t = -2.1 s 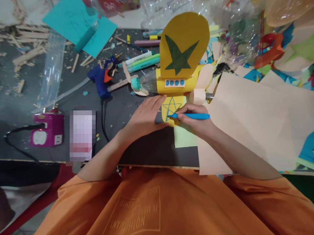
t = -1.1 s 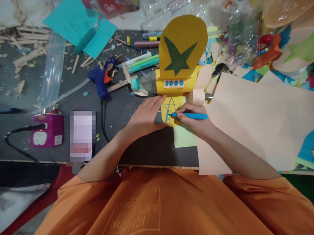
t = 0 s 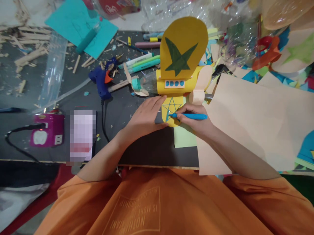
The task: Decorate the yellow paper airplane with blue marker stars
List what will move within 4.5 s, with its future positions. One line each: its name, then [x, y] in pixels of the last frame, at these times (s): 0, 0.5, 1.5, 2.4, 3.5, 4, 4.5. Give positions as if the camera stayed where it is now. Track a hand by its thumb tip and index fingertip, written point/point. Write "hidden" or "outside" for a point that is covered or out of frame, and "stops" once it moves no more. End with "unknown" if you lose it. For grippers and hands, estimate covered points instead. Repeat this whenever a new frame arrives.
blue marker: [188, 116] [189, 116] [189, 115] [190, 116] [196, 112] [191, 117] [191, 117]
right hand: [173, 114]/[178, 117] [175, 115]/[179, 118] [175, 115]/[179, 118] [178, 116]/[179, 120] [179, 107]/[183, 113] [177, 116]/[180, 117] [176, 118]/[179, 120]

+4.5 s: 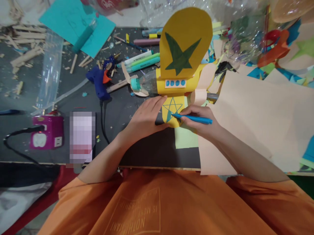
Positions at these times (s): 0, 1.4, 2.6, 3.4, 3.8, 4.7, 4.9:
blue marker: [193, 118] [194, 119] [200, 112] [200, 106] stops
right hand: [177, 118]/[181, 120] [178, 118]/[182, 121] [185, 108]/[190, 113] [184, 104]/[187, 105] [182, 103]/[186, 107] [181, 106]/[190, 111] [185, 102]/[190, 108]

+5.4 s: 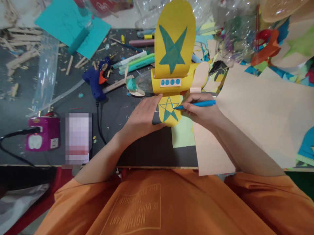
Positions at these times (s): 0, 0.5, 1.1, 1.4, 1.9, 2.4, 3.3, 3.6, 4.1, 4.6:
right hand: [177, 103]/[185, 109] [177, 103]/[186, 108] [178, 102]/[186, 107] [179, 102]/[188, 108] [178, 102]/[187, 109] [179, 102]/[188, 107] [182, 101]/[188, 107] [183, 102]/[189, 108] [186, 103]/[190, 108] [187, 103]/[190, 108]

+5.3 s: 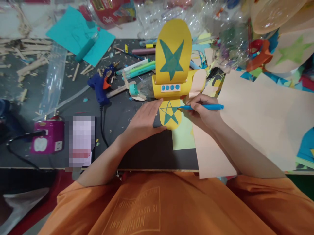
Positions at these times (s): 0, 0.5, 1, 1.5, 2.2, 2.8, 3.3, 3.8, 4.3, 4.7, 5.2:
blue marker: [201, 107] [189, 106] [189, 105] [189, 106] [188, 109] [188, 110] [189, 109] [190, 108] [190, 109] [191, 108] [189, 109]
right hand: [187, 105]/[192, 109] [178, 107]/[176, 106] [177, 104]/[180, 105] [178, 104]/[180, 105] [176, 109]/[178, 110] [177, 110]/[179, 111] [178, 108]/[180, 110] [178, 107]/[181, 109] [179, 107]/[182, 109] [180, 107]/[183, 109] [177, 109]/[180, 110]

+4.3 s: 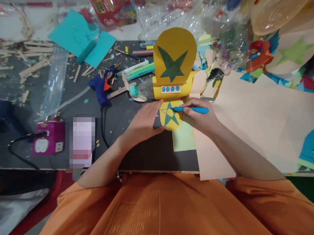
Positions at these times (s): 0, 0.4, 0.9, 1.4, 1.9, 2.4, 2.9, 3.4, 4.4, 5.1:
right hand: [179, 109]/[183, 110] [180, 108]/[184, 110] [178, 110]/[180, 111] [180, 109]/[183, 111] [181, 107]/[185, 110] [175, 112]/[178, 113] [177, 110]/[182, 112] [175, 114]/[179, 116] stops

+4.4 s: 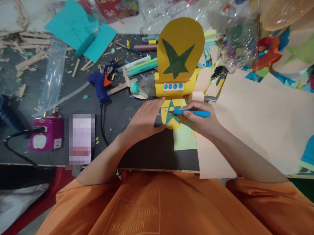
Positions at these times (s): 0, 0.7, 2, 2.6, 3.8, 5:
right hand: [178, 112]/[182, 115] [178, 112]/[182, 115] [182, 110]/[185, 112] [184, 108]/[188, 112] [184, 108]/[187, 113] [186, 110]/[186, 113]

